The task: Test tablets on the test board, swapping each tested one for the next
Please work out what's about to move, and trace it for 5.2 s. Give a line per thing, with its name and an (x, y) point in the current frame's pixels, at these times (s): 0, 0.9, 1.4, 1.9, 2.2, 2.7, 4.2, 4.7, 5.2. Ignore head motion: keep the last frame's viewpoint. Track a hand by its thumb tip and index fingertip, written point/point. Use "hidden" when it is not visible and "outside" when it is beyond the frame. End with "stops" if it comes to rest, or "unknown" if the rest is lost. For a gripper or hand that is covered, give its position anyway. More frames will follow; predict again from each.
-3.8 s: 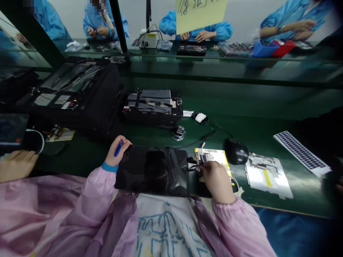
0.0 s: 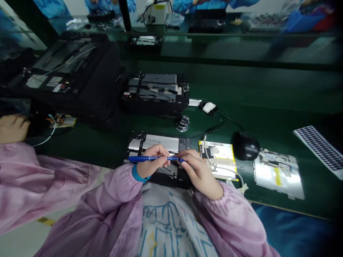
black tablet screen assembly: (160, 157) (156, 148) (225, 58) (152, 63) stops
black tablet screen assembly: (156, 89) (156, 89) (156, 89) (149, 93) (141, 84) (154, 159) (155, 164) (157, 184) hidden
blue pen: (155, 158) (104, 145) (123, 138) (123, 141) (125, 145) (93, 167) (91, 169) outside (86, 179)
left hand: (169, 157)/(165, 159) (108, 142)/(112, 144) (129, 134)/(133, 141) (130, 137)/(133, 143) (132, 142)/(134, 145) (103, 158)/(110, 156) (110, 152)/(99, 161) (103, 228)/(121, 216) (112, 175)/(104, 163)
right hand: (182, 161)/(178, 164) (191, 154)/(199, 136) (254, 64)/(256, 61) (175, 78)/(178, 83) (166, 73)/(172, 73) (190, 144)/(200, 129) (189, 185)/(171, 172) (191, 166)/(183, 177) unknown

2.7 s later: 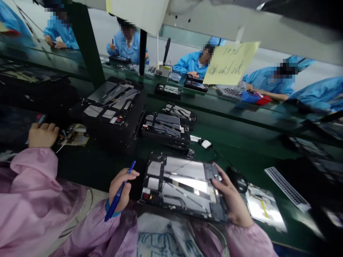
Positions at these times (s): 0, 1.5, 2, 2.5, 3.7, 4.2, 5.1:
black tablet screen assembly: (182, 187) (190, 193) (210, 215) hidden (196, 189) (212, 197) (212, 197)
blue pen: (120, 191) (139, 192) outside (129, 203) (170, 169) (214, 182) (210, 179)
left hand: (132, 182)/(135, 180) (154, 176)/(144, 184) (197, 245)/(205, 234) (150, 200)/(141, 186) (177, 172)/(173, 170) (223, 189)/(219, 186) (210, 178)/(211, 178)
right hand: (212, 175)/(213, 163) (220, 214)/(203, 201) (220, 195)/(213, 206) unknown

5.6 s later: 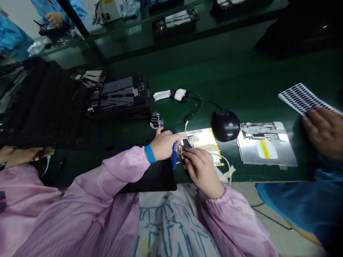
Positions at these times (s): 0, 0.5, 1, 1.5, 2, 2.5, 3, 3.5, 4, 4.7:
black tablet screen assembly: (150, 175) (150, 175) (150, 175) (150, 175) (150, 175) (150, 175) (150, 175) (150, 175) (150, 175) (142, 172)
blue pen: (175, 149) (177, 149) (177, 149) (181, 159) (179, 160) (179, 159) (178, 155) (181, 157) (181, 157) (106, 168)
left hand: (174, 147)/(177, 147) (176, 148)/(178, 147) (177, 147)/(178, 147) (196, 159)/(188, 156) (188, 160)/(182, 157) (188, 155)/(182, 154) (181, 151)/(180, 153) (180, 152)/(182, 153) (180, 152)/(182, 154) (118, 153)/(112, 161)
right hand: (187, 160)/(182, 154) (185, 160)/(181, 149) (184, 159)/(179, 149) (200, 156)/(197, 154) (187, 156)/(187, 157) (191, 152)/(192, 158) (194, 155)/(190, 153) (190, 160)/(186, 153) (190, 159)/(185, 152) (188, 164)/(184, 154)

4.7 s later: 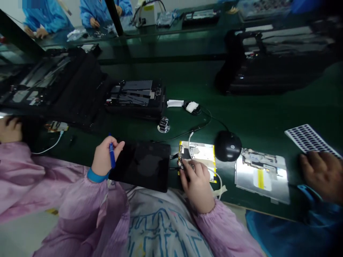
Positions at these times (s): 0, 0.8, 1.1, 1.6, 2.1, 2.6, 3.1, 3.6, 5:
black tablet screen assembly: (140, 165) (148, 171) stops
blue pen: (111, 152) (177, 166) (173, 153) (176, 156) (176, 159) stops
left hand: (125, 143)/(117, 148) (183, 163)/(182, 162) (179, 150)/(177, 150) (178, 154)/(179, 154) (178, 155)/(179, 155) stops

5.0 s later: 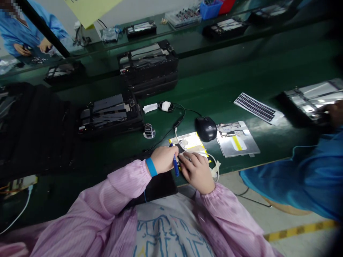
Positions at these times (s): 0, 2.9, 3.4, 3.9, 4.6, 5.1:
black tablet screen assembly: (155, 185) (155, 185) (144, 180) (147, 180) (149, 179) (150, 177)
blue pen: (175, 161) hidden (91, 179) (99, 178) (97, 174) (95, 176)

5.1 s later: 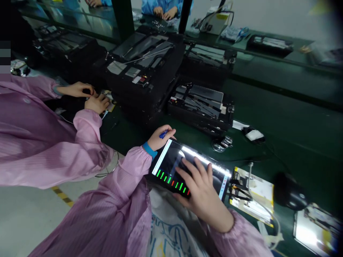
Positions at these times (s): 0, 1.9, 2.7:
left hand: (178, 129)/(171, 135) (178, 140)/(170, 133) (179, 138)/(171, 132)
right hand: (178, 186)/(176, 169) (223, 211)/(224, 205) (324, 169)/(293, 160)

